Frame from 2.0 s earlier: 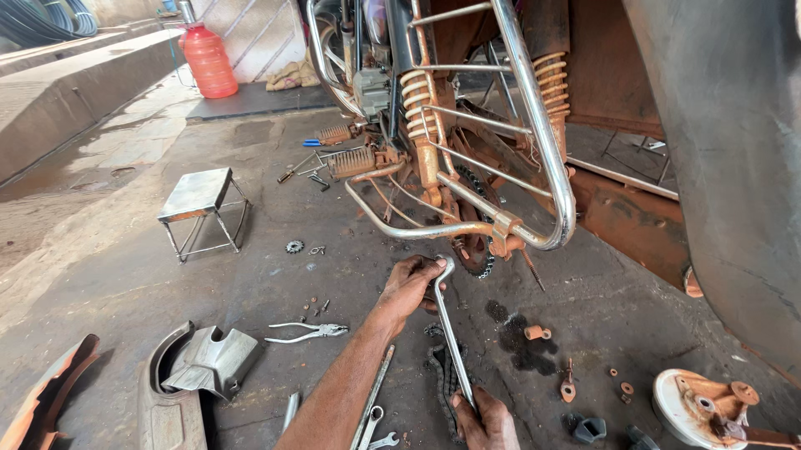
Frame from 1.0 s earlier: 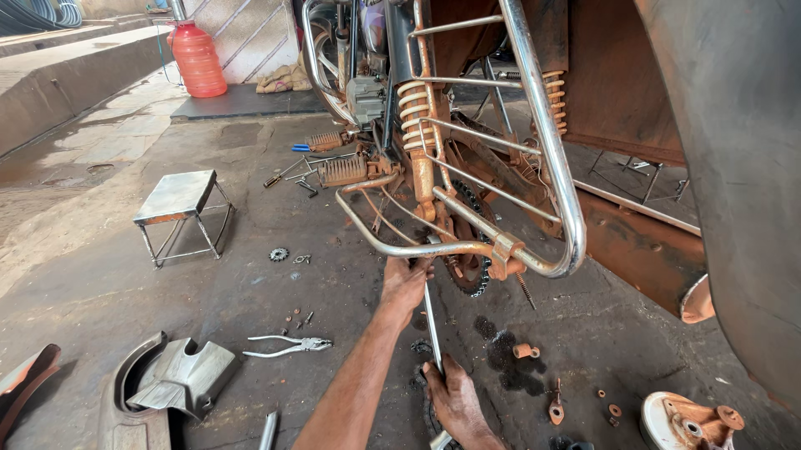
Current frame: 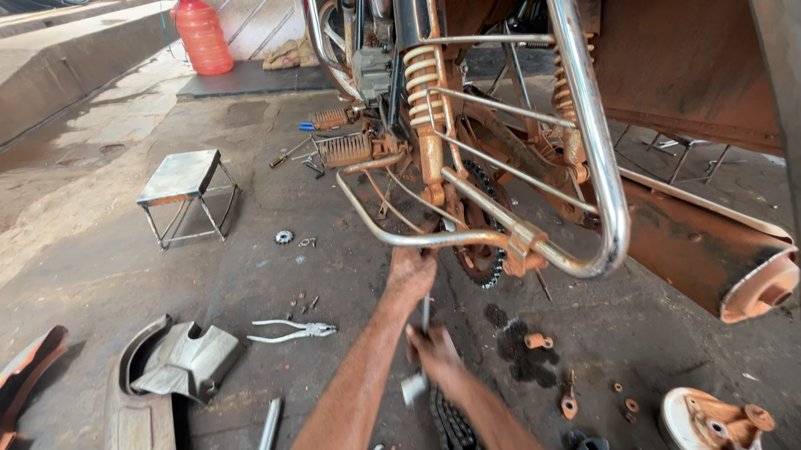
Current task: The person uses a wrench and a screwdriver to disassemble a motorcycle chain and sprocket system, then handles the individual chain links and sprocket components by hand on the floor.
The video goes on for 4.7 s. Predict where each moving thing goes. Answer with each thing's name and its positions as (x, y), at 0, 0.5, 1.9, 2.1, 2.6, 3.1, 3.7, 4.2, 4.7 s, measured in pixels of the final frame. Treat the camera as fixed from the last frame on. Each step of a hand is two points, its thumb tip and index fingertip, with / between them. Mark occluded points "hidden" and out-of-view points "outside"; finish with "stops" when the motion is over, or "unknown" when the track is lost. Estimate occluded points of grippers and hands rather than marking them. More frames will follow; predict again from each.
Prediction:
long silver ring wrench: (425, 312) (429, 326) (460, 352) (440, 334) (453, 328) (469, 320) (453, 330) (442, 337) (437, 345)
left hand: (435, 252)/(435, 230) (361, 205)/(378, 195) (418, 233)/(429, 241) (426, 247)/(427, 236) (444, 251)/(447, 243) (444, 228)/(445, 220) (432, 249)/(431, 225) (447, 238)/(441, 230) (421, 245)/(428, 251)
right hand: (411, 330)/(414, 340) (435, 357)/(423, 380) (492, 409)/(491, 429) (454, 396)/(457, 402) (398, 328)/(399, 326) (478, 376)/(455, 390) (391, 320)/(407, 317) (418, 331)/(420, 333) (463, 387)/(455, 381)

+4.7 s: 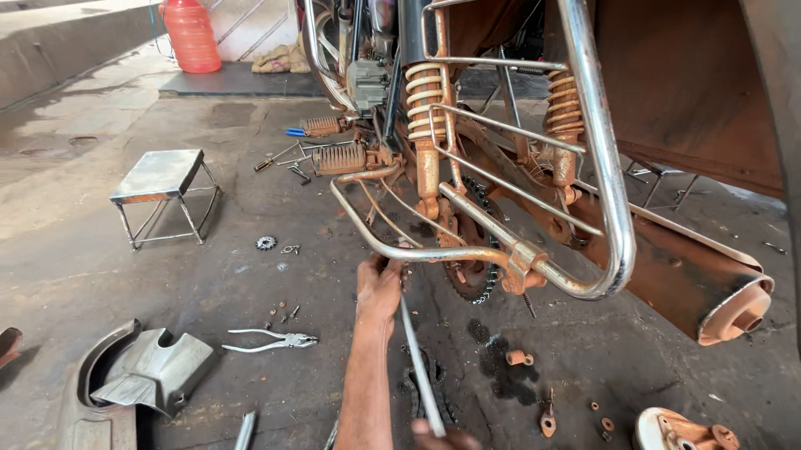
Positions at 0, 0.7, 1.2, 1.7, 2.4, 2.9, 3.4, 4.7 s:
long silver ring wrench: (416, 356) (433, 340) (448, 326) (440, 331) (431, 336) (442, 351) hidden hidden
left hand: (403, 255)/(409, 261) (422, 260)/(421, 235) (398, 240)/(407, 239) (421, 263)/(414, 247) (439, 245)/(433, 243) (408, 247)/(416, 250) (423, 263)/(422, 239) (427, 264)/(429, 237)
right hand: (440, 399)/(431, 393) (391, 361)/(394, 357) (509, 368)/(469, 372) (371, 375)/(392, 376) (440, 368)/(426, 372) (459, 404)/(440, 408) (376, 350)/(374, 355) (377, 355)/(388, 356)

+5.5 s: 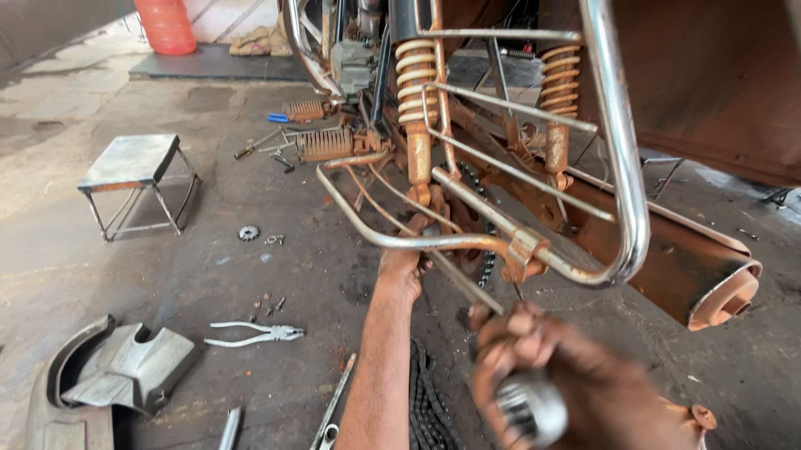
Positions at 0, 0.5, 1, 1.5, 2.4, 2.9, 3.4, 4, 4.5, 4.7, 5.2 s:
long silver ring wrench: (471, 290) (404, 331) (396, 268) (453, 315) (475, 304) (489, 297) (408, 329) (498, 319) (409, 348) (422, 345) (455, 338)
left hand: (424, 219)/(429, 227) (430, 251)/(417, 233) (406, 253)/(415, 224) (418, 223)/(421, 226) (431, 248)/(422, 234) (416, 219)/(423, 225) (424, 248)/(412, 235) (434, 211)/(434, 211) (417, 251)/(415, 244) (422, 242)/(417, 220) (424, 222)/(431, 226)
right hand: (553, 326)/(502, 333) (386, 369)/(386, 368) (372, 288)/(379, 287) (472, 354)/(449, 348) (379, 352)/(383, 350) (582, 327)/(552, 334) (391, 379)/(393, 390) (469, 394)/(445, 393) (432, 403)/(415, 401) (381, 379)/(379, 381) (438, 388)/(424, 395)

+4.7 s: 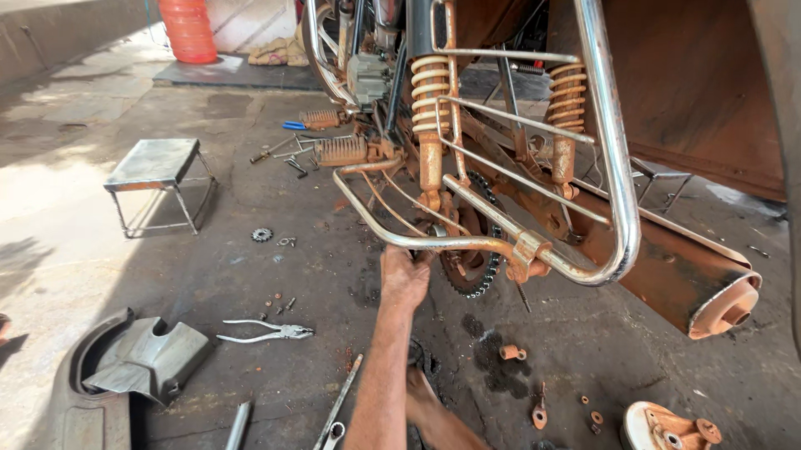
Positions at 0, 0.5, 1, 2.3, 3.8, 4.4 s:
long silver ring wrench: (433, 344) (464, 337) (435, 342) (420, 341) (409, 330) (413, 322)
left hand: (434, 245)/(430, 223) (437, 225)/(443, 229) (413, 240)/(418, 233) (427, 249)/(429, 239) (440, 251)/(438, 236) (439, 250)/(437, 230)
right hand: (391, 377)/(388, 380) (447, 386)/(433, 393) (452, 403)/(444, 412) (428, 396)/(416, 400) (385, 372)/(398, 379) (385, 349)/(389, 350)

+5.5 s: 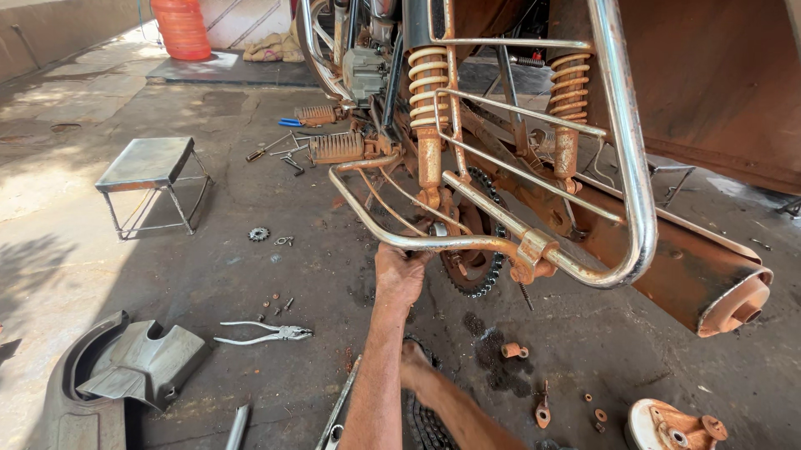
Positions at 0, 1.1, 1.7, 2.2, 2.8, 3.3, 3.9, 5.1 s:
long silver ring wrench: hidden (415, 337) (464, 334) (425, 339) (418, 329) (413, 321) (413, 324) (451, 347)
left hand: (434, 250)/(431, 231) (443, 250)/(437, 236) (434, 223)/(437, 228) (421, 242)/(424, 234) (428, 254)/(423, 234) (430, 251)/(430, 229) (431, 252)/(427, 234) (402, 237)/(414, 237)
right hand: (375, 358)/(375, 362) (395, 378)/(396, 390) (548, 360)/(522, 379) (434, 394)/(421, 405) (373, 333)/(380, 334) (400, 349)/(397, 353) (399, 348)/(393, 356) (475, 407)/(461, 419)

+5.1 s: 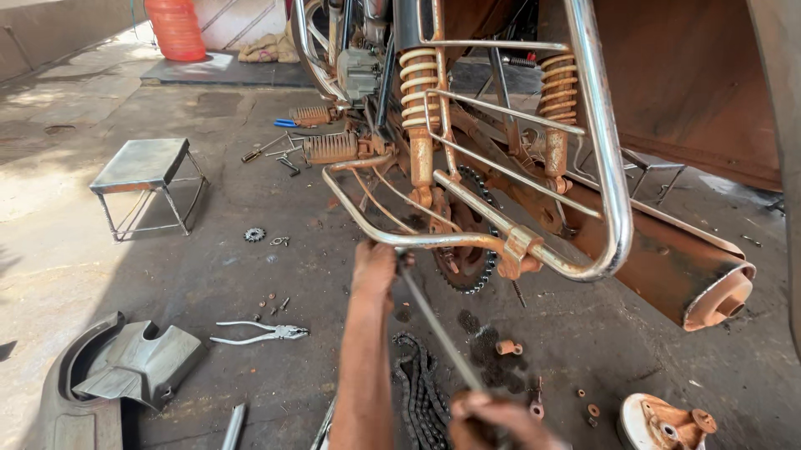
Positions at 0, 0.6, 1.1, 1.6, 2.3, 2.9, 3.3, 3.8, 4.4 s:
long silver ring wrench: (444, 340) hidden hidden (457, 322) (450, 328) (444, 333) (410, 328) (508, 300) hidden
left hand: (397, 235)/(408, 236) (438, 253)/(438, 238) (431, 254)/(430, 227) (429, 223)/(433, 228) (432, 245)/(425, 225) (407, 227)/(410, 232) (430, 250)/(420, 231) (430, 225)/(432, 232) (419, 216)/(423, 213)
right hand: (468, 396)/(455, 407) (378, 335)/(385, 342) (392, 308)/(398, 317) (498, 357)/(477, 377) (380, 349)/(382, 362) (490, 397)/(475, 407) (394, 375)/(400, 385) (486, 398)/(469, 398) (465, 366)/(453, 364)

